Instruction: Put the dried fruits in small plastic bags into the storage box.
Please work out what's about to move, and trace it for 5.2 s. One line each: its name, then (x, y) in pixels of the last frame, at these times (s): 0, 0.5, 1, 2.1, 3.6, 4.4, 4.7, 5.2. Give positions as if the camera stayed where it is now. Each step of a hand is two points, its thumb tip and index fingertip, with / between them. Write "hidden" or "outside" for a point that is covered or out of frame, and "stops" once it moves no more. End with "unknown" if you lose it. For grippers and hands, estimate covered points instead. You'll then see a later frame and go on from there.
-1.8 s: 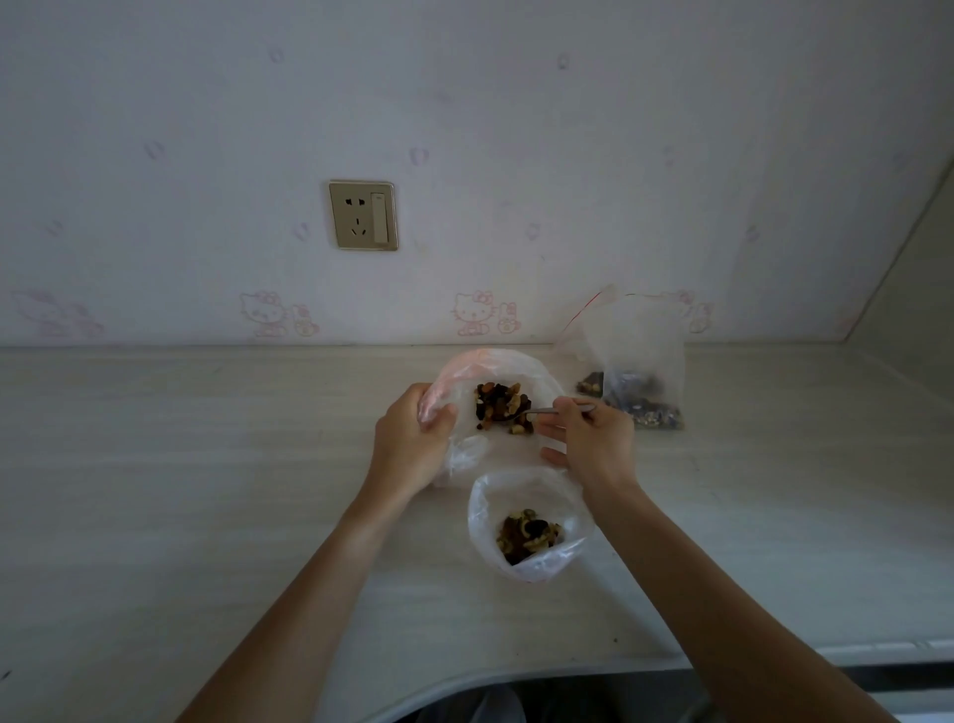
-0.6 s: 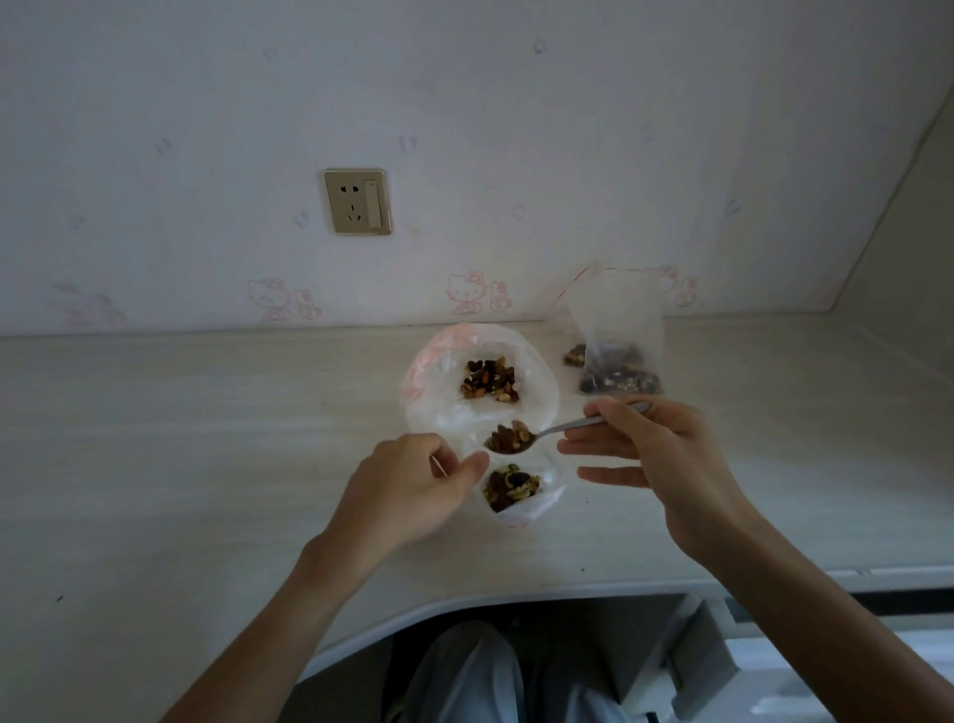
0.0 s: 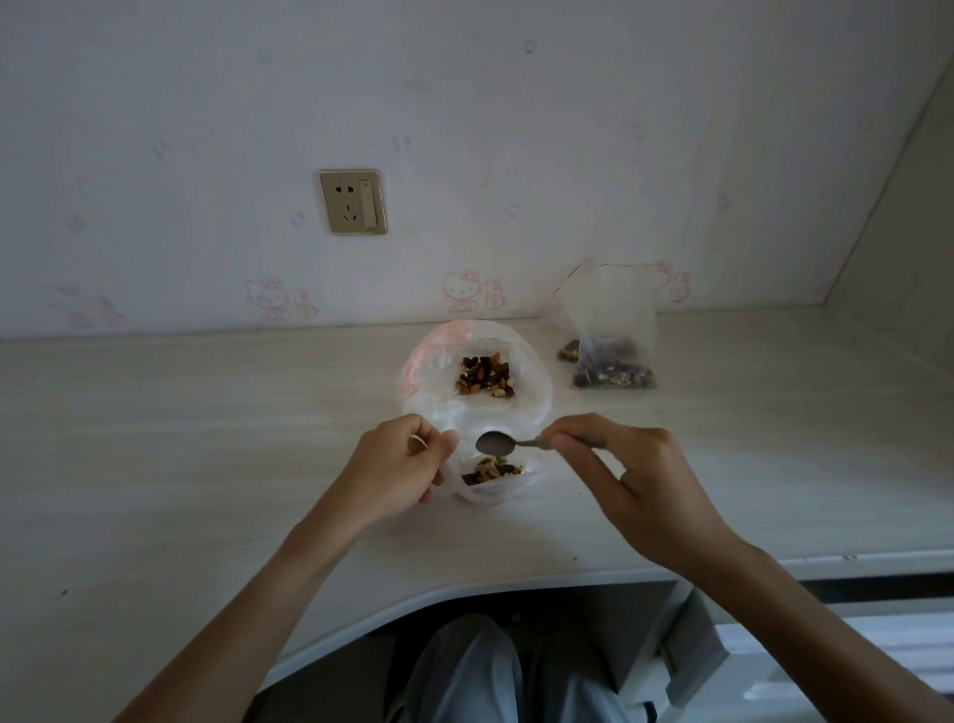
metal spoon: (531, 443) (544, 363) (514, 375) (528, 374) (529, 442) (548, 403) (535, 381) (509, 385)
left hand: (452, 427)/(441, 455) (417, 374)/(377, 392) (442, 378)/(439, 382) (437, 359)/(437, 365) (450, 426)/(451, 436) (426, 362)/(391, 367) (450, 359)/(436, 371) (442, 363)/(455, 363)
right hand: (563, 436)/(545, 428) (586, 341)/(566, 360) (523, 359)/(510, 374) (547, 365)/(539, 369) (551, 443)/(546, 455) (592, 366)/(574, 386) (581, 353)/(560, 373) (531, 359)/(518, 379)

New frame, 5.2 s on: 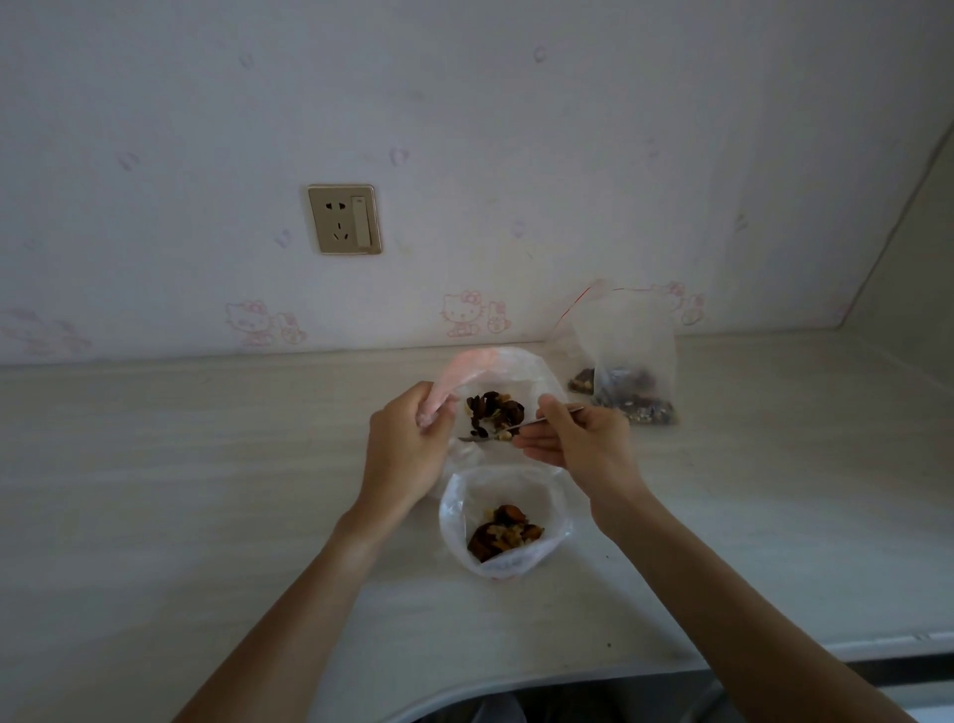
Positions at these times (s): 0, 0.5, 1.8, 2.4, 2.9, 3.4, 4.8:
metal spoon: (522, 426) (526, 418) (554, 407) (558, 490) (540, 540) (565, 465) (524, 426)
left hand: (446, 402)/(460, 402) (445, 400)/(443, 416) (432, 407)/(398, 385) (461, 496)/(452, 527) (454, 483)/(446, 501) (456, 473)/(438, 496) (431, 403)/(432, 408)
right hand: (546, 398)/(531, 420) (536, 405)/(526, 412) (591, 392)/(576, 401) (588, 457)/(570, 471) (553, 537)/(538, 532) (621, 419)/(594, 446) (538, 417)/(525, 422)

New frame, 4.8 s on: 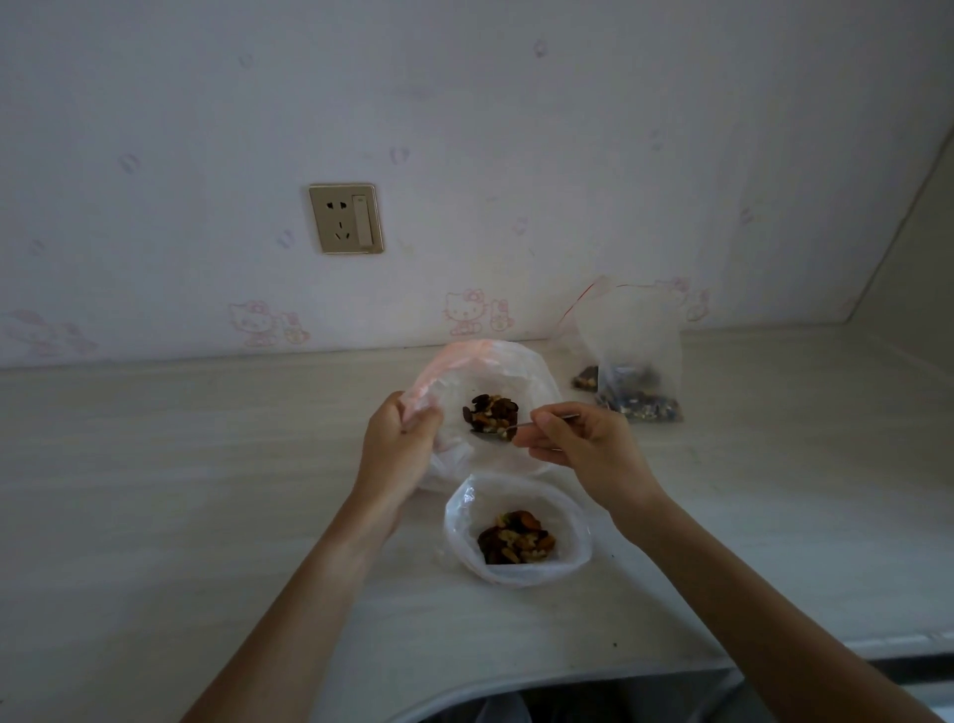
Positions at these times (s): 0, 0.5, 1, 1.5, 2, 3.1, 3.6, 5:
metal spoon: (528, 425) (538, 421) (531, 419) (538, 409) (599, 440) (606, 473) (544, 418) (533, 418)
left hand: (434, 402)/(435, 407) (449, 401)/(449, 424) (436, 399)/(433, 420) (434, 377)/(410, 385) (461, 439)/(462, 445) (481, 468)/(472, 478) (451, 379)/(441, 375) (464, 387)/(441, 406)
right hand: (542, 415)/(529, 420) (569, 405)/(553, 414) (556, 413)/(542, 412) (571, 400)/(552, 403) (658, 421)/(623, 428) (662, 452)/(634, 463) (584, 398)/(563, 410) (555, 412)/(542, 415)

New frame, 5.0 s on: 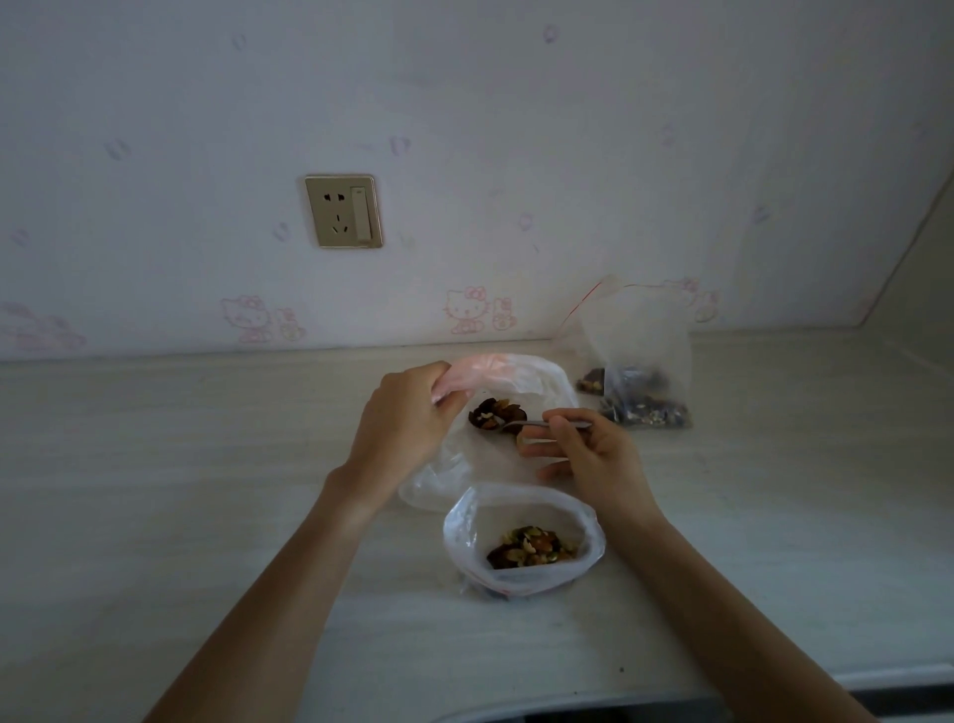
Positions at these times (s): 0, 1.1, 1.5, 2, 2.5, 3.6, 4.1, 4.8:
metal spoon: (537, 423) (588, 468) (559, 536) (575, 494) (556, 434) (543, 422) (551, 423) (604, 444)
left hand: (465, 389)/(440, 409) (470, 459)/(454, 477) (472, 481)/(477, 496) (457, 477)/(454, 489) (458, 412)/(378, 391) (449, 396)/(441, 432) (455, 395)/(455, 411) (443, 431)/(430, 419)
right hand: (559, 418)/(546, 419) (651, 447)/(617, 460) (587, 513)/(561, 526) (636, 468)/(603, 477) (600, 413)/(580, 427) (565, 416)/(551, 419) (588, 416)/(566, 420) (669, 416)/(634, 432)

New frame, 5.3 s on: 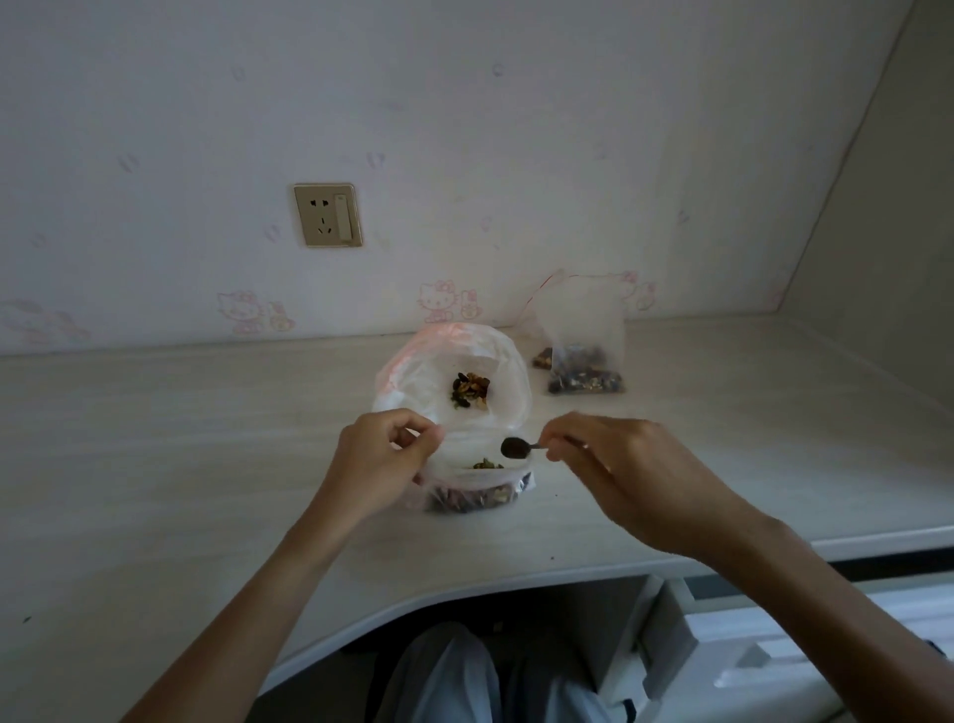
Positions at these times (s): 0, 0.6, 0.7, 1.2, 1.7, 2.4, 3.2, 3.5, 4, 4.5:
metal spoon: (534, 447) (547, 396) (545, 385) (496, 389) (493, 398) (496, 391) (514, 384) (535, 376) (519, 443) (506, 436)
left hand: (442, 429)/(440, 439) (429, 410)/(424, 416) (422, 395)/(419, 399) (443, 361)/(412, 349) (427, 358)/(415, 377) (430, 358)/(414, 379) (442, 358)/(425, 335) (427, 364)/(421, 352) (441, 428)/(437, 445) (436, 422)/(432, 438)
right hand: (557, 442)/(546, 449) (590, 372)/(567, 386) (582, 363)/(560, 375) (515, 370)/(497, 387) (524, 373)/(505, 393) (513, 383)/(502, 388) (556, 374)/(534, 381) (584, 359)/(558, 370) (554, 415)/(532, 431) (543, 425)/(520, 429)

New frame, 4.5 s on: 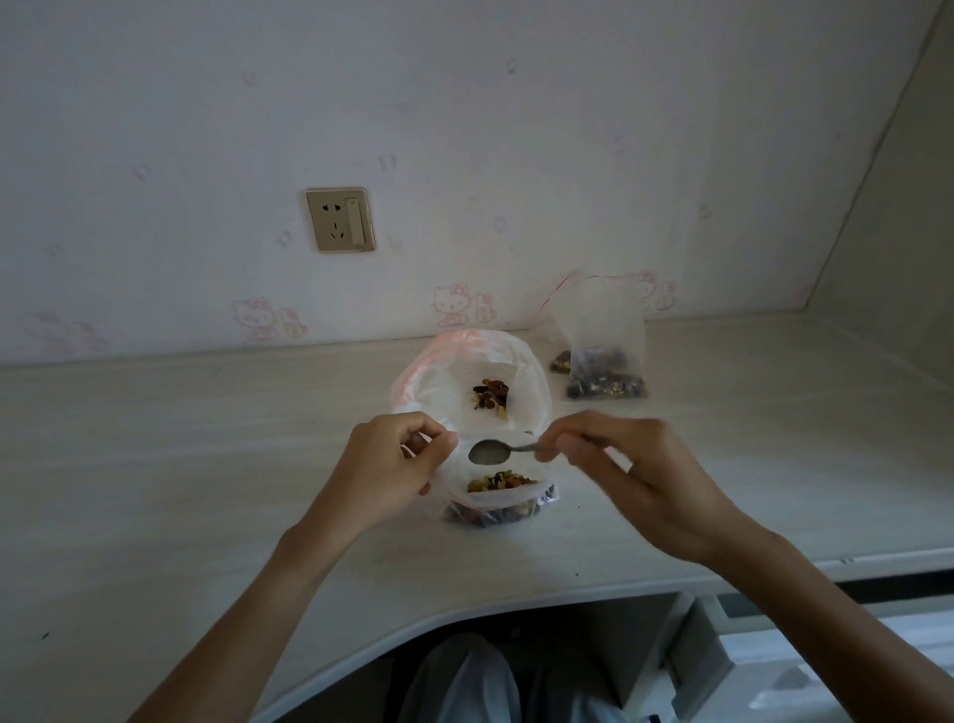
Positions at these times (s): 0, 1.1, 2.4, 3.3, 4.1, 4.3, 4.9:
metal spoon: (528, 449) (570, 417) (524, 392) (528, 390) (553, 384) (557, 427) (552, 455)
left hand: (454, 432)/(450, 449) (482, 429)/(500, 419) (446, 368)/(437, 382) (443, 337)/(435, 360) (439, 399)/(436, 433) (452, 429)/(446, 471) (454, 429)/(461, 449)
right hand: (567, 438)/(542, 440) (604, 387)/(589, 406) (547, 380)/(532, 390) (545, 379)/(532, 385) (603, 359)/(577, 378) (609, 398)/(581, 418) (578, 480)/(572, 477)

